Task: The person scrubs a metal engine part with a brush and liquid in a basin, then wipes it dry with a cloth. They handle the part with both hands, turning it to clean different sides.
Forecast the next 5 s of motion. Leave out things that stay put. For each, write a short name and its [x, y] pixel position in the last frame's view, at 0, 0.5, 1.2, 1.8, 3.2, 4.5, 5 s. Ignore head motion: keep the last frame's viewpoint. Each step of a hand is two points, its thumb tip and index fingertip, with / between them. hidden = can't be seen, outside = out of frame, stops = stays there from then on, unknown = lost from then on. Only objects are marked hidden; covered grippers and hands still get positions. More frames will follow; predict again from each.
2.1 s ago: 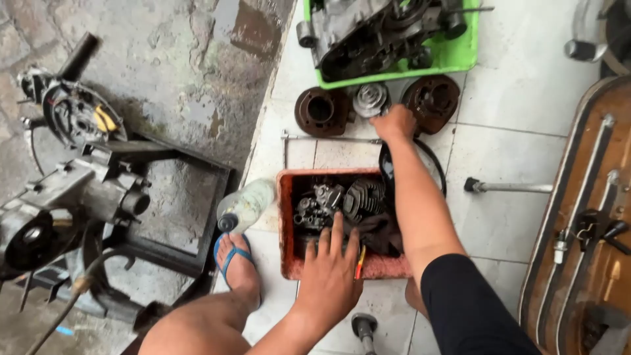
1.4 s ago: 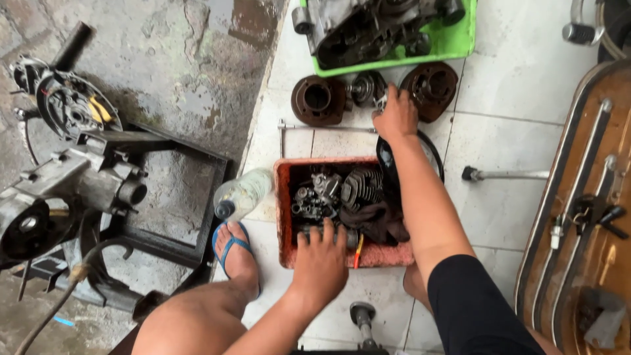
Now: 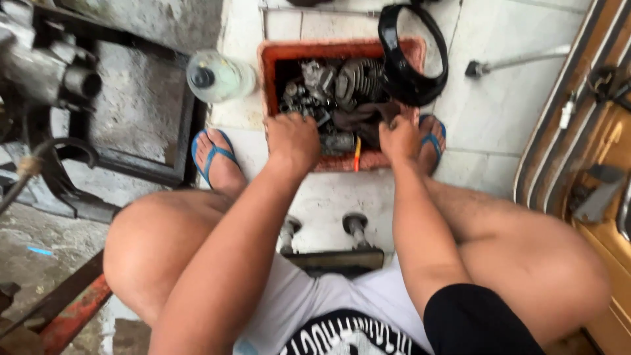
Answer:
dark cloth rag: [367, 120] [383, 124] [425, 75] [402, 69] [592, 37] stops
paintbrush with orange-yellow handle: [358, 151] [358, 151] [358, 151] [358, 151] [358, 151] [359, 121] [352, 132]
left hand: [308, 134]/[304, 123] [350, 154]/[363, 93] [384, 98]/[419, 29] [372, 86]/[375, 52] [314, 124]/[314, 127] [298, 106]/[297, 103] [306, 126]/[301, 108]
right hand: [384, 123]/[391, 126] [406, 147]/[410, 154] [408, 83]/[424, 33] [382, 92]/[386, 55] [383, 134]/[376, 127] [355, 130]/[358, 123] [352, 139]/[351, 132]

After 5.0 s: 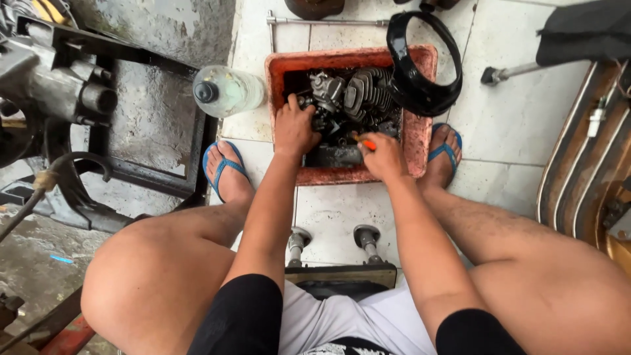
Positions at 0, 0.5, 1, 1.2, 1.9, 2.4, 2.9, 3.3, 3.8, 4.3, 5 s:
paintbrush with orange-yellow handle: [361, 140] [363, 139] [373, 132] [405, 122] [458, 172] [472, 157] [462, 157] [464, 165] [462, 183] [443, 166] [433, 177]
grey metal carburetor: [315, 113] [320, 118] [320, 120] [322, 112] [341, 99] [347, 91] [345, 93] [344, 94] [346, 98] [349, 92] [350, 93]
left hand: [315, 134]/[310, 116] [325, 144]/[309, 121] [332, 122]/[317, 111] [332, 101]/[314, 99] [346, 71]/[365, 83] [335, 51]/[349, 59] [339, 69]/[354, 82] [336, 69]/[350, 74] [338, 57]/[321, 46] [336, 66]/[357, 83] [326, 61]/[341, 52]
right hand: [361, 147]/[360, 139] [361, 145]/[362, 139] [371, 135]/[369, 130] [401, 116]/[397, 109] [462, 146]/[451, 138] [476, 132]/[465, 130] [464, 132]/[455, 125] [468, 141]/[456, 136] [459, 152]/[449, 148] [447, 154]/[436, 133] [429, 161]/[422, 148]

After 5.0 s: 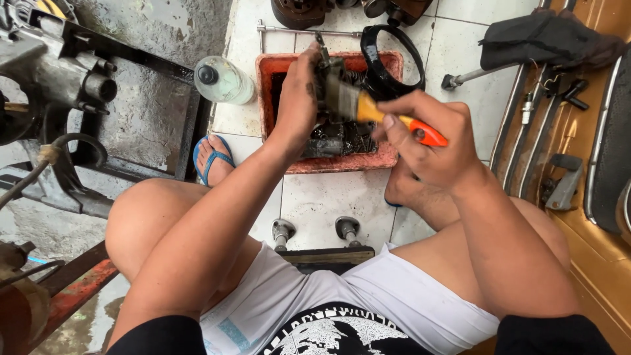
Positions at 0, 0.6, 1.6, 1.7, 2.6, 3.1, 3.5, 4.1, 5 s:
paintbrush with orange-yellow handle: [380, 112] [417, 86] [436, 88] [418, 90] [431, 90] [410, 84] [425, 75] [412, 87] [438, 68]
grey metal carburetor: [326, 79] [336, 75] [337, 64] [337, 64] [340, 70] [330, 73] [324, 78] [316, 71] [313, 71]
left hand: [307, 49]/[319, 49] [353, 96]/[331, 81] [340, 103]/[328, 77] [341, 102]/[331, 76] [348, 108]/[328, 75] [338, 65]/[335, 72] [297, 53]/[319, 59] [278, 49]/[305, 49] [280, 48]/[308, 52]
right hand: [385, 121]/[379, 113] [427, 80]/[425, 81] [448, 76]/[448, 80] [433, 85]/[433, 84] [433, 82]/[434, 86] [416, 83]/[412, 79] [438, 76]/[430, 70] [424, 84]/[417, 82] [458, 65]/[447, 62]

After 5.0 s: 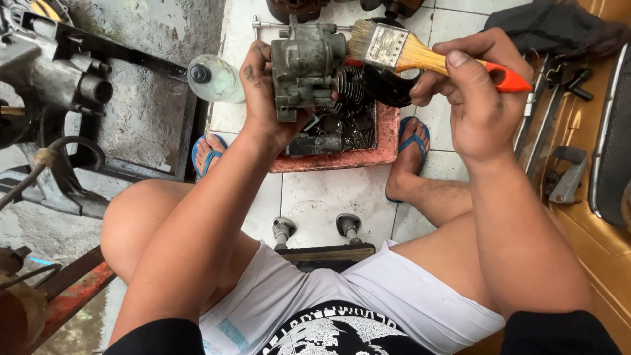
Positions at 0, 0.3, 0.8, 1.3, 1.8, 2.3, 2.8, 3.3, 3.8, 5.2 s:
paintbrush with orange-yellow handle: [432, 61] [430, 64] [407, 72] [409, 74] [399, 86] [393, 95] [389, 92] [397, 82] [392, 89] [387, 100]
grey metal carburetor: [306, 67] [310, 66] [313, 67] [325, 69] [327, 74] [326, 72] [324, 72] [333, 77] [334, 84] [327, 73]
left hand: [271, 44]/[299, 48] [266, 39]/[281, 56] [317, 61]/[310, 58] [353, 102]/[326, 60] [352, 107]/[323, 69] [350, 107]/[314, 69] [346, 107]/[313, 71] [352, 115]/[325, 66] [346, 117]/[330, 69] [325, 54]/[300, 55]
right hand: [452, 57]/[441, 55] [446, 62]/[437, 59] [421, 66]/[410, 66] [417, 73]/[409, 67] [400, 86]/[395, 79] [398, 108]/[390, 94] [393, 105]/[384, 93] [395, 89]/[388, 78] [392, 89]/[380, 87] [390, 102]/[384, 99]

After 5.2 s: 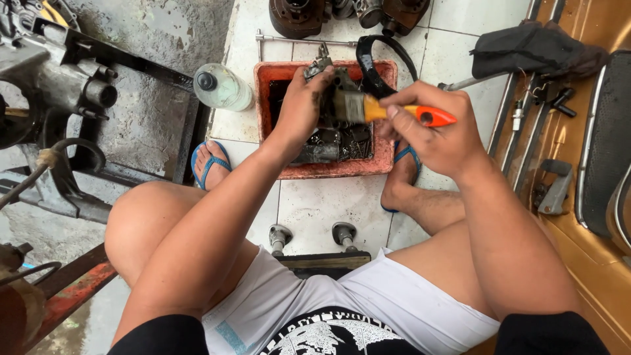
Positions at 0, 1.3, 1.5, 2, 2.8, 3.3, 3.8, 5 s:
paintbrush with orange-yellow handle: [386, 110] [366, 126] [378, 123] [363, 120] [326, 141] [328, 139] [329, 140] [349, 137]
left hand: [328, 67]/[303, 67] [330, 71]/[312, 87] [324, 69]/[304, 87] [320, 68]/[308, 87] [312, 67]/[298, 88] [312, 68]/[298, 88] [311, 68]/[298, 87] [305, 61]/[295, 82]
right hand: [390, 113]/[384, 109] [368, 140]/[363, 127] [385, 127]/[379, 129] [365, 128]/[361, 116] [335, 151]/[321, 143] [338, 149]/[323, 143] [331, 151]/[329, 148] [356, 151]/[354, 156]

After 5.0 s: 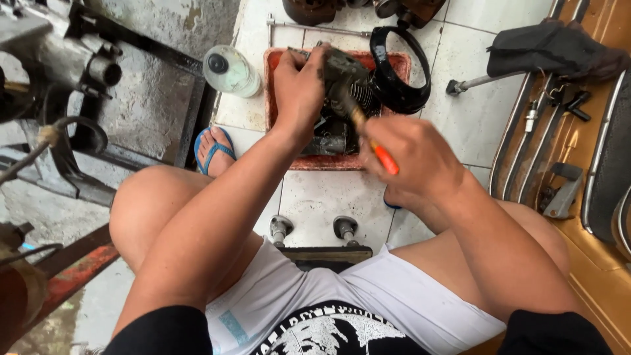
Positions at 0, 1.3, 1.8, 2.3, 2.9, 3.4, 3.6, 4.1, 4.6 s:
paintbrush with orange-yellow handle: [365, 128] [373, 121] [386, 109] [400, 95] [395, 89] [468, 77] [416, 94] [414, 98] [424, 96]
grey metal carburetor: [335, 69] [334, 68] [335, 66] [328, 67] [352, 67] [364, 82] [366, 92] [363, 101] [363, 102]
left hand: [323, 47]/[311, 68] [311, 39]/[316, 56] [308, 41]/[315, 58] [317, 40]/[320, 54] [349, 89]/[346, 50] [325, 108]/[370, 19] [328, 110]/[378, 31] [330, 114]/[379, 37] [342, 119]/[370, 36]
right hand: [370, 143]/[368, 149] [375, 138]/[374, 135] [386, 121]/[391, 127] [401, 100]/[389, 90] [396, 87]/[387, 85] [480, 72]/[468, 70] [411, 94]/[405, 87] [410, 95]/[407, 87] [416, 98]/[411, 90]

